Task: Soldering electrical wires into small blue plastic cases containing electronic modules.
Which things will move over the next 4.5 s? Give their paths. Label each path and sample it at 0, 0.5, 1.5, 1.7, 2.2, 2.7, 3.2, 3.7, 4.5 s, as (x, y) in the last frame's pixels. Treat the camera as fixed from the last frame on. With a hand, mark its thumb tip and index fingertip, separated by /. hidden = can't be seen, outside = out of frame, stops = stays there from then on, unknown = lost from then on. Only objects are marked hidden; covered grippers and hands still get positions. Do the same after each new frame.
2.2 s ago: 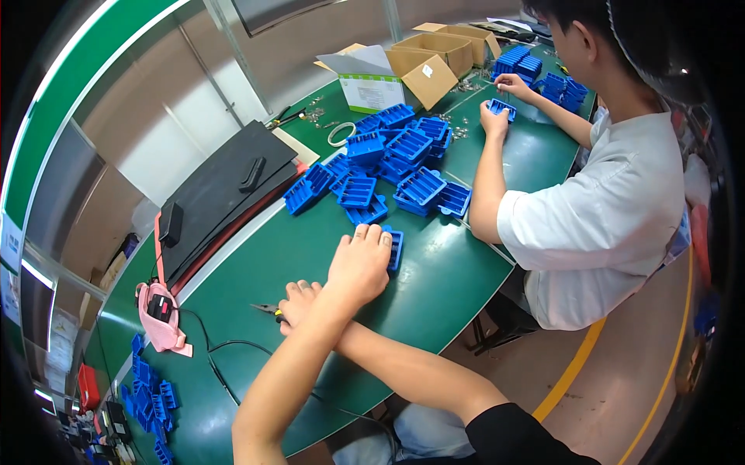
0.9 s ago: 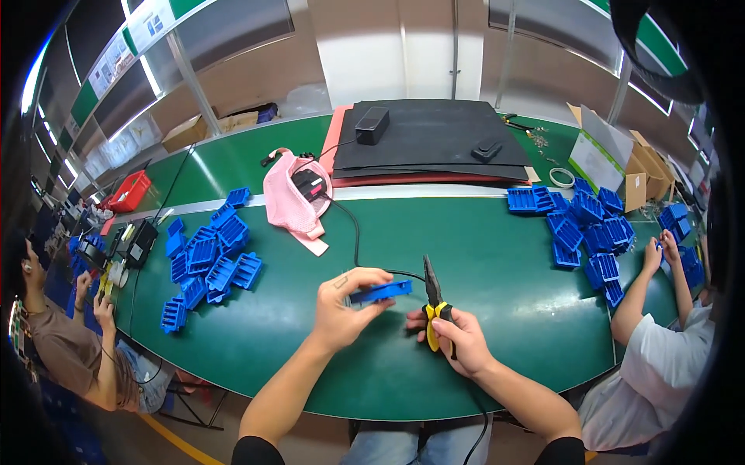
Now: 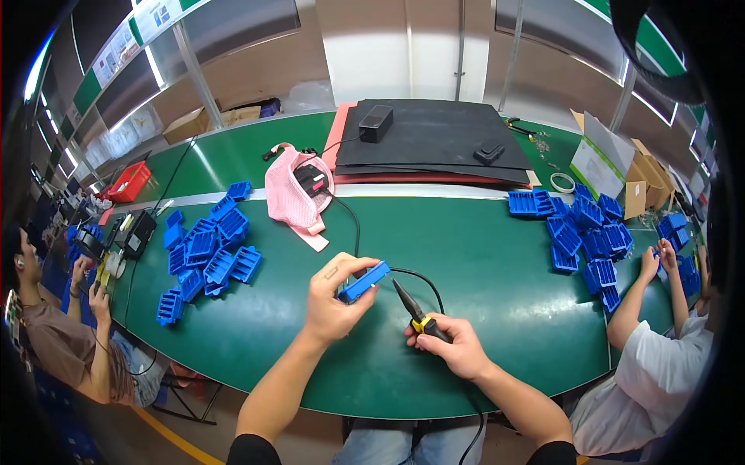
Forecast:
blue plastic battery case: (364, 282) (367, 283) (374, 265) (367, 281) (373, 284) (374, 285) (376, 285) (375, 285) (362, 275)
yellow-handled needle-nose pliers: (424, 322) (422, 324) (428, 324) (425, 323) (417, 331) (418, 331) (418, 332) stops
left hand: (375, 286)/(379, 263) (374, 286)/(384, 264) (372, 289)/(389, 275) (378, 286)/(382, 261) (383, 289)/(389, 265) (384, 289)/(389, 265) (383, 288)/(389, 264) (386, 289)/(391, 266) (376, 280)/(377, 257)
right hand: (419, 339)/(410, 333) (416, 338)/(409, 337) (427, 337)/(424, 344) (422, 336)/(413, 336) (414, 345)/(407, 345) (414, 343)/(414, 349) (414, 345)/(413, 348) (410, 346)/(415, 355) (411, 350)/(404, 351)

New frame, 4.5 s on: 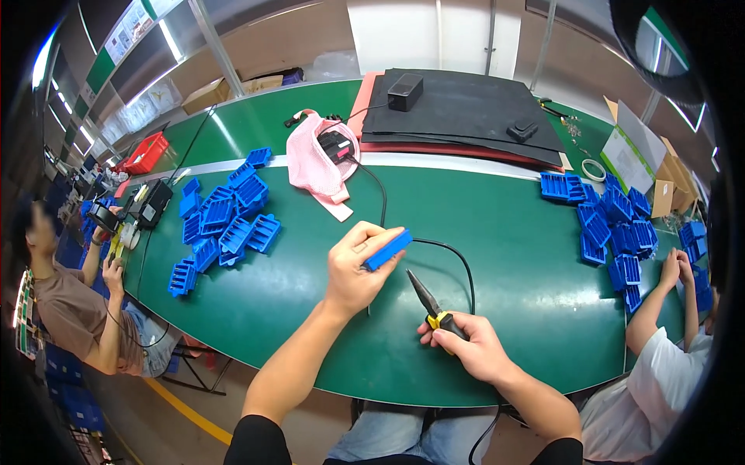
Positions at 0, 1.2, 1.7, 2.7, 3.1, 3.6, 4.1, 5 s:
blue plastic battery case: (388, 250) (400, 267) (405, 264) (428, 303) (420, 309) (427, 293) (436, 301) (454, 300)
yellow-handled needle-nose pliers: (439, 320) (434, 325) (508, 264) stops
left hand: (402, 256)/(404, 232) (412, 273)/(421, 248) (410, 274)/(416, 253) (406, 308)/(423, 290) (392, 319)/(400, 302) (398, 302)/(417, 280) (405, 305)/(415, 291) (435, 293)/(452, 272)
right hand: (433, 333)/(425, 334) (433, 345)/(436, 340) (500, 289)/(512, 280) (429, 316)/(436, 300) (427, 320)/(437, 310) (430, 309)/(442, 297) (441, 312)/(442, 296) (450, 313)/(456, 305)

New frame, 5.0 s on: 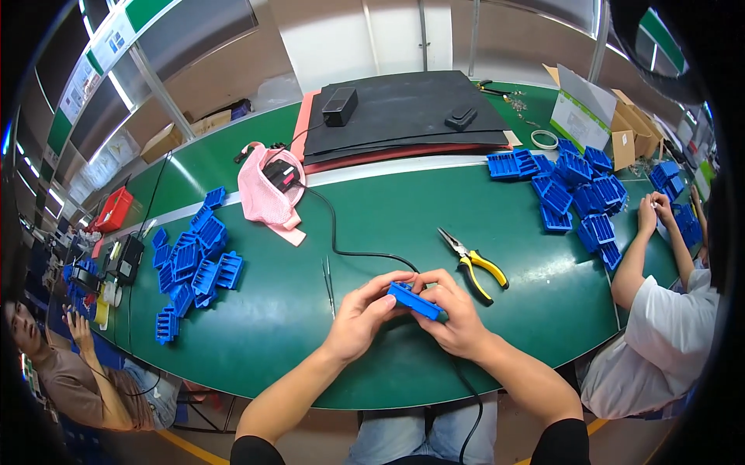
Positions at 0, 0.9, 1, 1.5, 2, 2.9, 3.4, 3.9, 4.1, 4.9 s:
blue plastic battery case: (414, 301) (414, 305) (414, 302) (409, 306) (403, 327) (402, 311) (399, 310) (407, 306) (379, 325) (403, 298)
left hand: (393, 299)/(408, 275) (401, 316)/(407, 279) (405, 317)/(405, 278) (407, 315)/(400, 290) (403, 335)/(397, 308) (409, 325)/(400, 312) (407, 324)/(399, 310) (408, 318)/(393, 317) (391, 327)/(385, 319) (395, 313)/(383, 281)
right hand: (414, 314)/(417, 305) (410, 317)/(417, 307) (410, 314)/(416, 305) (405, 322)/(412, 309) (403, 335)/(410, 325) (422, 307)/(408, 303) (416, 302)/(407, 306) (409, 311)/(406, 309) (406, 322)/(394, 317) (435, 303)/(416, 279)

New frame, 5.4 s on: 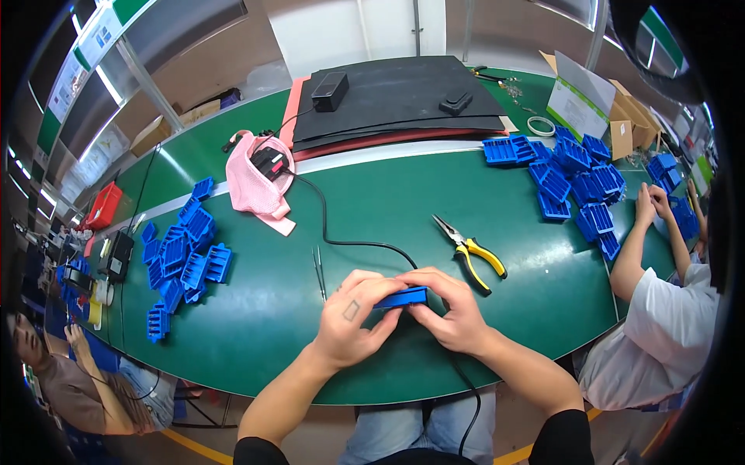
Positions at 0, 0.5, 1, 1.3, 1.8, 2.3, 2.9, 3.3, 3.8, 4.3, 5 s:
blue plastic battery case: (399, 299) (418, 297) (417, 297) (414, 297) (415, 294) (413, 289) (399, 301) (399, 305) (402, 311) (415, 324) (410, 297)
left hand: (396, 307)/(400, 286) (400, 305)/(402, 282) (393, 305)/(397, 284) (393, 314)/(396, 288) (385, 310)/(393, 283) (399, 311)/(397, 285) (412, 309)/(403, 293) (414, 312)/(405, 301) (414, 316)/(404, 306) (414, 328)/(408, 317) (412, 303)/(395, 261)
right hand: (411, 310)/(401, 281) (414, 310)/(414, 286) (410, 308)/(412, 287) (411, 313)/(410, 291) (411, 307)/(412, 285) (419, 300)/(417, 281) (409, 294)/(409, 286) (412, 300)/(410, 291) (415, 306)/(409, 298) (426, 321)/(412, 309) (402, 316)/(404, 296)

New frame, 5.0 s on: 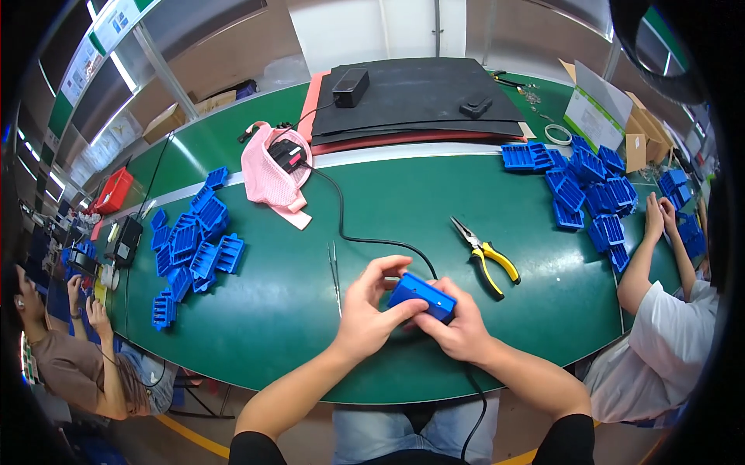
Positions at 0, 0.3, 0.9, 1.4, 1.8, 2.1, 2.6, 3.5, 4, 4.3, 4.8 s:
blue plastic battery case: (423, 299) (421, 288) (454, 254) (449, 270) (450, 278) (441, 287) (462, 265) (418, 276) (421, 286) (424, 291) (425, 293)
left hand: (425, 304)/(410, 261) (420, 282)/(425, 266) (451, 240)/(452, 234) (450, 255)/(449, 251) (449, 265)/(446, 260) (443, 269)/(442, 267) (457, 259)/(450, 258) (397, 296)/(394, 254) (407, 304)/(410, 267) (407, 310)/(412, 272) (405, 312)/(410, 273)
right hand: (414, 317)/(416, 297) (424, 296)/(425, 274) (454, 252)/(461, 233) (450, 265)/(457, 245) (450, 271)/(463, 241) (441, 281)/(456, 245) (471, 257)/(477, 237) (434, 284)/(426, 252) (428, 301)/(429, 265) (423, 304)/(421, 280) (419, 309)/(419, 283)

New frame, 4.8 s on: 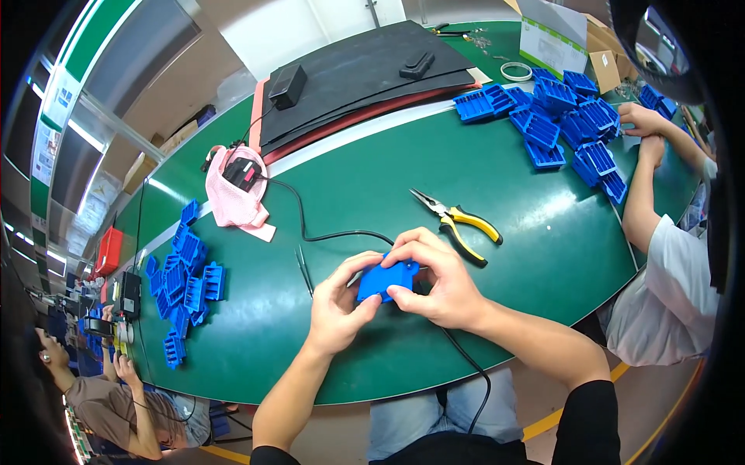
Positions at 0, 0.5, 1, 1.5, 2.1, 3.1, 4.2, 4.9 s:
blue plastic battery case: (387, 280) (387, 278) (189, 295) (178, 324) stops
yellow-handled needle-nose pliers: (451, 216) (458, 215) (464, 214) (451, 215) (409, 204) (462, 195) (418, 240) (401, 272)
blue plastic battery case: (536, 128) (536, 128) (536, 128) (536, 128) (536, 128) (365, 235) (335, 249) (311, 249)
left hand: (383, 301)/(381, 259) (397, 298)/(384, 255) (197, 296)/(188, 291) (168, 306)/(151, 296) (541, 195)/(537, 156) (379, 241)/(377, 217) (345, 268)/(320, 244) (338, 252)/(326, 226)
right hand: (393, 296)/(388, 268) (398, 286)/(395, 260) (464, 229)/(480, 218) (451, 239)/(465, 227) (412, 221)/(423, 210) (455, 211)/(461, 204) (417, 257)/(408, 268) (405, 291)/(391, 287)

